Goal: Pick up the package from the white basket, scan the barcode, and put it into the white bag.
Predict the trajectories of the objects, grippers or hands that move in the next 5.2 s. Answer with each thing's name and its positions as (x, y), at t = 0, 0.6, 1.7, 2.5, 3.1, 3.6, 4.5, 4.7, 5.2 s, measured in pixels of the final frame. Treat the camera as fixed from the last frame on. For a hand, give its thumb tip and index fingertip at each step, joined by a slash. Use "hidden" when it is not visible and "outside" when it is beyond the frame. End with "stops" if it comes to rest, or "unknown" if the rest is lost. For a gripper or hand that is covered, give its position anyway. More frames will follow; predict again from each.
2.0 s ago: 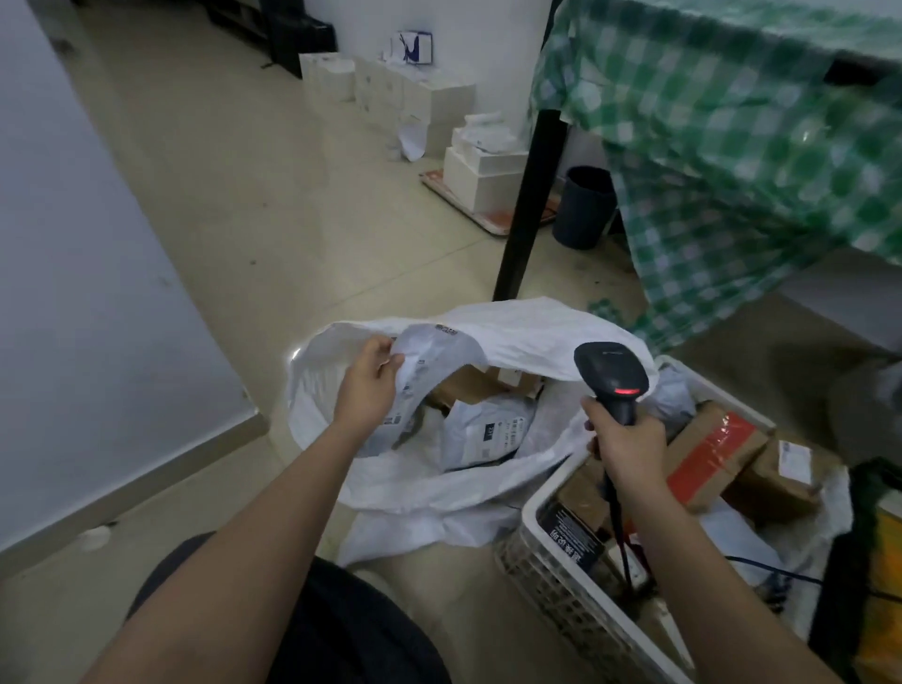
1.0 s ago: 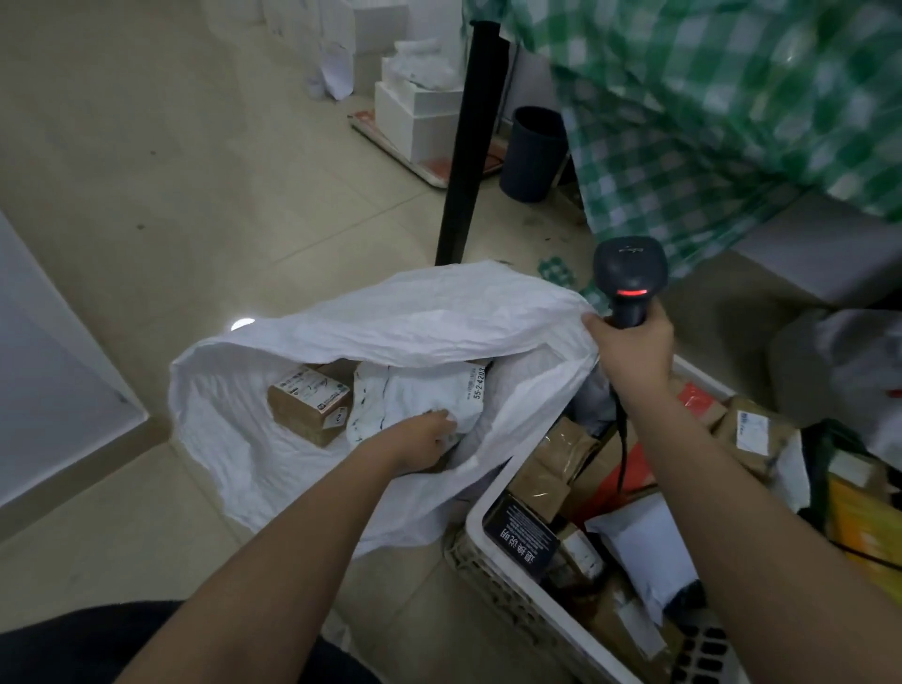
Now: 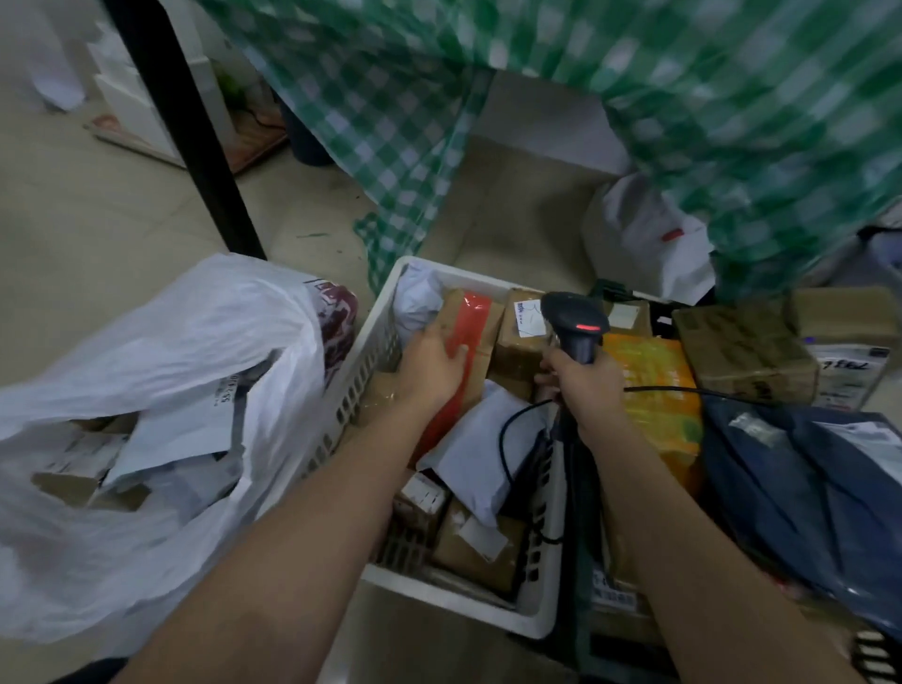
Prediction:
black barcode scanner: (575, 320) (595, 303) (454, 409) (388, 512) (283, 393) (256, 284) (273, 221) (279, 215) (402, 320)
large white woven sack: (162, 444) (162, 444) (162, 444) (162, 444) (162, 444) (212, 437) (188, 432) (180, 427) (157, 430)
brown box with large shipping label: (524, 331) (534, 328) (314, 467) (266, 421) (64, 457) (115, 451) (205, 339) (228, 322) (258, 365)
left hand: (465, 341)/(455, 327) (534, 350)/(530, 280) (246, 528)/(201, 459) (189, 509)/(124, 454) outside (33, 482)/outside (159, 378)/(130, 320) (156, 331)/(124, 282) (211, 350)/(224, 334)
right hand: (547, 353)/(552, 355) (569, 330)/(572, 332) (417, 467)/(440, 439) (396, 584)/(418, 586) (269, 453)/(297, 470) (268, 332)/(291, 318) (276, 266)/(282, 258) (280, 260)/(287, 251) (382, 348)/(395, 361)

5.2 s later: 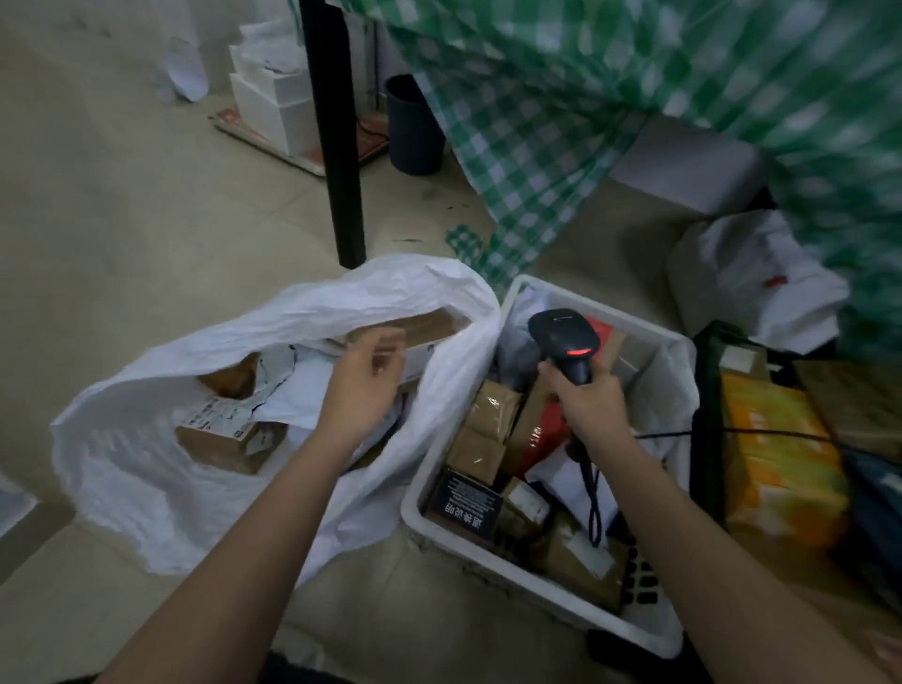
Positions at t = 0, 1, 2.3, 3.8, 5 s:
black barcode scanner: (565, 340) (689, 421) (542, 511) (585, 554) (382, 347)
large white woven sack: (282, 416) (282, 416) (282, 416) (282, 416) (308, 430)
small grey pouch with 010 label: (578, 482) (599, 457) (476, 579) (474, 509) (178, 422)
left hand: (399, 346)/(405, 333) (606, 531)/(581, 440) (485, 569)/(443, 544) (428, 496)/(416, 483) (152, 428)/(132, 409)
right hand: (541, 363)/(554, 376) (659, 443)/(667, 447) (527, 575)/(536, 548) (573, 611)/(601, 620) (379, 394)/(397, 401)

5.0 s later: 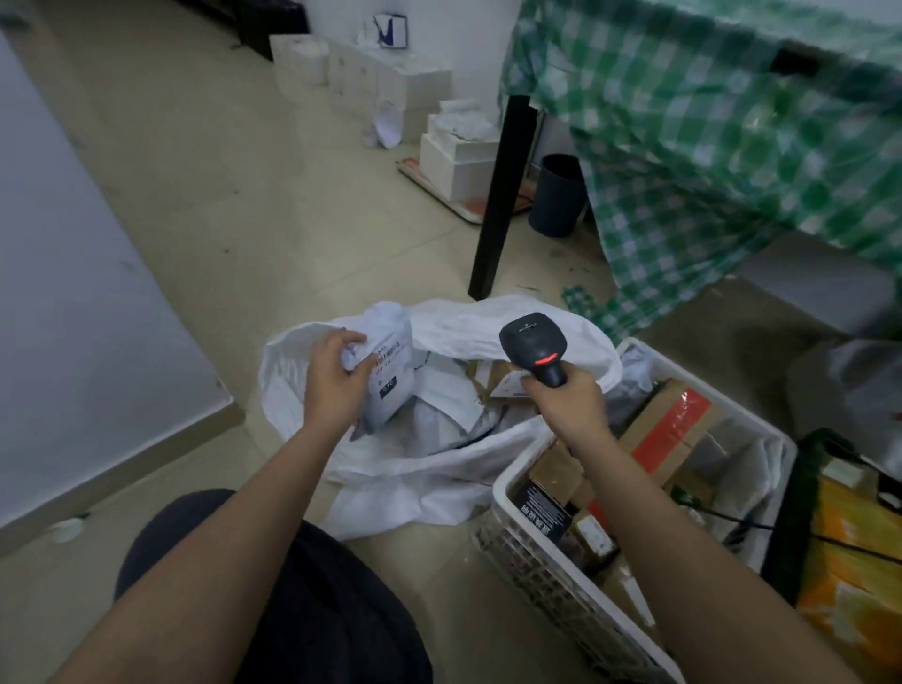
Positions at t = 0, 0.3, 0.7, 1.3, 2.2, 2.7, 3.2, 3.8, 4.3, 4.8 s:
black barcode scanner: (534, 347) (485, 317) (475, 316) (663, 419) (700, 477) (725, 479) (669, 497) (667, 502) (637, 494) (738, 460)
large white woven sack: (430, 409) (437, 403) (440, 398) (409, 395) stops
small grey pouch with 010 label: (382, 361) (378, 360) (395, 399) stops
pink and black box: (538, 510) (538, 510) (538, 510) (538, 510) (555, 507) (630, 495) (575, 547) (556, 538) (572, 565) (602, 464)
left hand: (372, 358)/(364, 343) (376, 369)/(356, 342) (399, 408)/(390, 398) (558, 431)/(557, 429) (576, 535)/(563, 487) (652, 481)/(603, 446) (543, 483)/(541, 531) (530, 514)/(499, 516) (564, 540)/(538, 524) (591, 460)/(556, 429)
right hand: (522, 378)/(534, 387) (480, 348)/(489, 353) (473, 343)/(481, 348) (644, 450)/(652, 464) (682, 505)/(689, 515) (693, 507)/(703, 509) (630, 541)/(646, 528) (644, 531)/(656, 535) (604, 539)/(621, 525) (707, 494)/(716, 512)

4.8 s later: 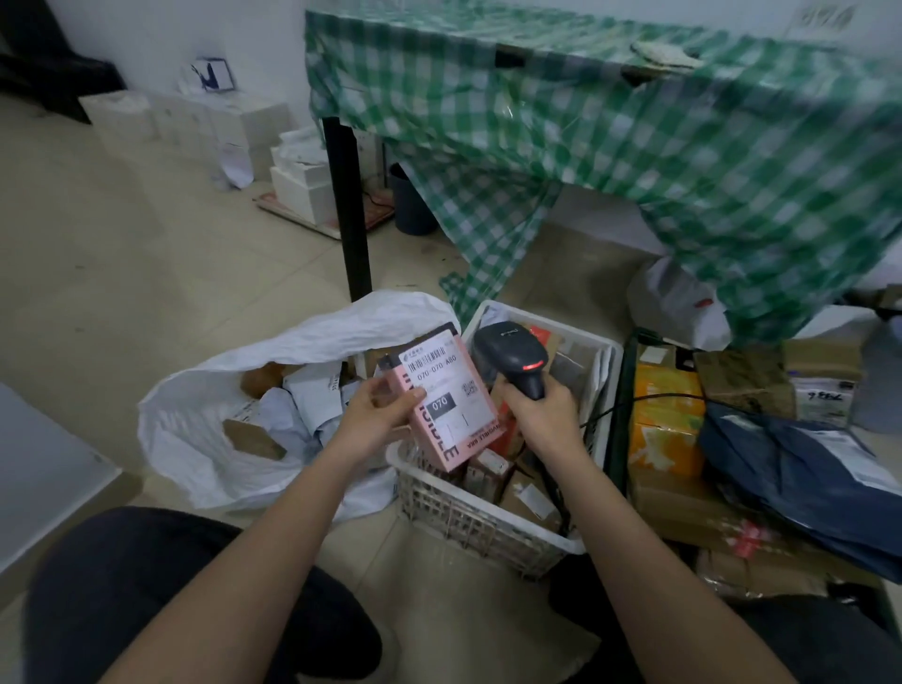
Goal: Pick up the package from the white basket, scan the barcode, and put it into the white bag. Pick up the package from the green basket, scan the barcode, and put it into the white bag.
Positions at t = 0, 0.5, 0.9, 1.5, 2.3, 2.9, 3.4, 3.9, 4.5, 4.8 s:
black barcode scanner: (512, 354) (477, 370) (453, 370) (395, 331) (418, 293) (425, 344) (352, 360) (360, 277) (417, 195) (453, 169)
large white woven sack: (289, 406) (289, 406) (289, 406) (289, 406) (320, 406) (331, 412) (346, 406) (329, 410) (331, 348) (323, 362)
pink and black box: (443, 396) (418, 374) (397, 372) (260, 389) (337, 391) (313, 392) stops
left hand: (422, 392)/(400, 381) (401, 368)/(374, 349) (381, 364)/(358, 348) (266, 385)/(235, 369) (335, 395)/(324, 376) (273, 463)/(217, 493) (259, 454)/(229, 453) (229, 387)/(214, 387) (203, 291)/(198, 318) (119, 317)/(121, 334)
right hand: (500, 386)/(507, 396) (466, 408)/(477, 425) (445, 408)/(457, 423) (391, 362)/(398, 364) (415, 321)/(427, 315) (422, 375)/(441, 359) (366, 382)/(370, 354) (363, 304)/(371, 292) (399, 228)/(414, 220) (428, 207)/(443, 202)

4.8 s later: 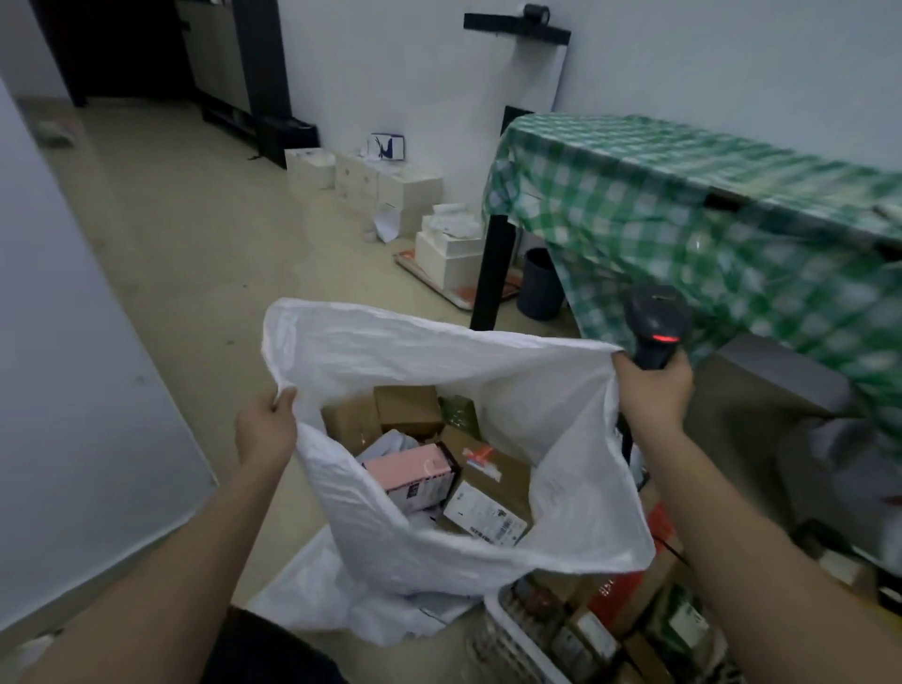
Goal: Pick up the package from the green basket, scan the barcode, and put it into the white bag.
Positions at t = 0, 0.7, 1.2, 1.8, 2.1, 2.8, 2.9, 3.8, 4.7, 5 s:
black barcode scanner: (657, 322) (556, 265) (639, 152) (645, 364) (697, 412) (856, 679) (836, 674) (710, 604) (783, 644) outside
large white woven sack: (444, 465) (437, 414) (448, 335) (428, 451) (400, 431) stops
small brown box marked 1-3: (584, 642) (584, 642) (584, 642) (584, 642) (584, 642) hidden hidden (571, 646) (608, 606) (713, 636)
left hand: (289, 389)/(283, 400) (343, 223)/(341, 236) (374, 52)/(393, 68) (253, 395)/(248, 348) (407, 398)/(433, 345) (739, 643)/(752, 627) (702, 637)/(706, 626) (597, 634)/(595, 616) (653, 611)/(627, 601) (749, 639)/(702, 629)
right hand: (616, 354)/(632, 350) (524, 298)/(540, 289) (586, 185)/(607, 185) (606, 399)/(627, 397) (649, 449)/(679, 450) outside outside (697, 628)/(703, 632) (759, 662)/(760, 669) outside

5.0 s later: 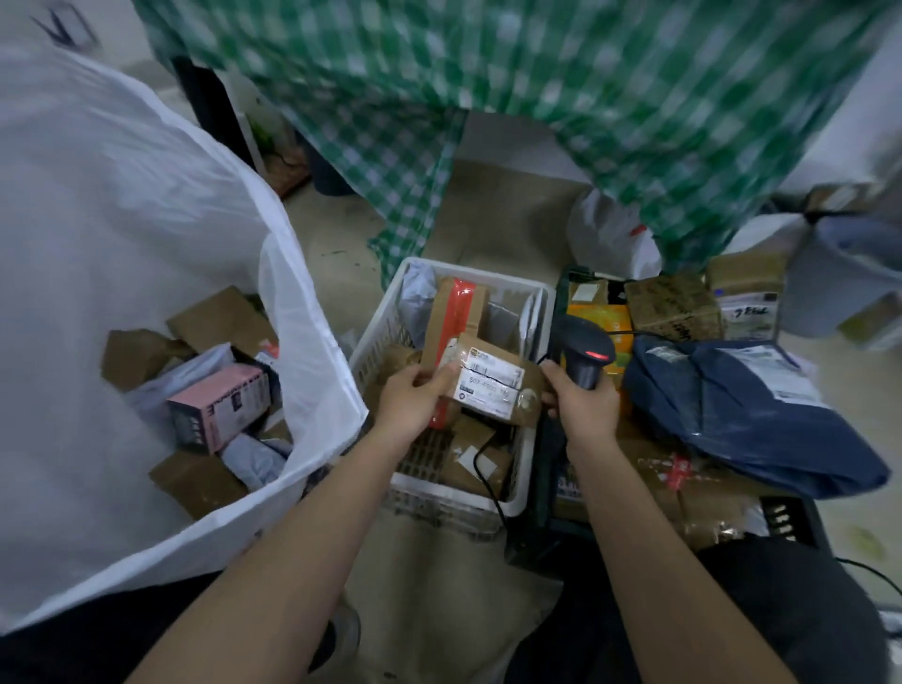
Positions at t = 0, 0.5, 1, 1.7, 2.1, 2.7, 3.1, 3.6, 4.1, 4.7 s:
black barcode scanner: (581, 347) (606, 323) (577, 266) (495, 305) (509, 265) (388, 233) (547, 344) (532, 362) (521, 363) (546, 328)
small brown box marked 1-3: (493, 381) (497, 333) (463, 301) (438, 251) (426, 201) (262, 409) stops
brown box with white sticker: (475, 460) (475, 460) (475, 460) (475, 460) (475, 460) (475, 460) (475, 460) (475, 460) (474, 458) (451, 371)
left hand: (461, 357)/(448, 373) (441, 307)/(437, 310) (411, 300)/(389, 297) (378, 234)/(372, 258) (340, 196)/(341, 217) (45, 255)/outside (458, 339)/(462, 319) (471, 453)/(462, 426) (463, 481)/(460, 432) (462, 374)/(413, 352)
right hand: (547, 361)/(559, 365) (557, 339)/(581, 333) (538, 290)/(557, 275) (482, 355)/(500, 370) (478, 311)/(492, 334) (369, 271)/(379, 283) (526, 376)/(539, 391) (517, 386)/(525, 396) (509, 384)/(518, 398) (520, 353)/(528, 364)

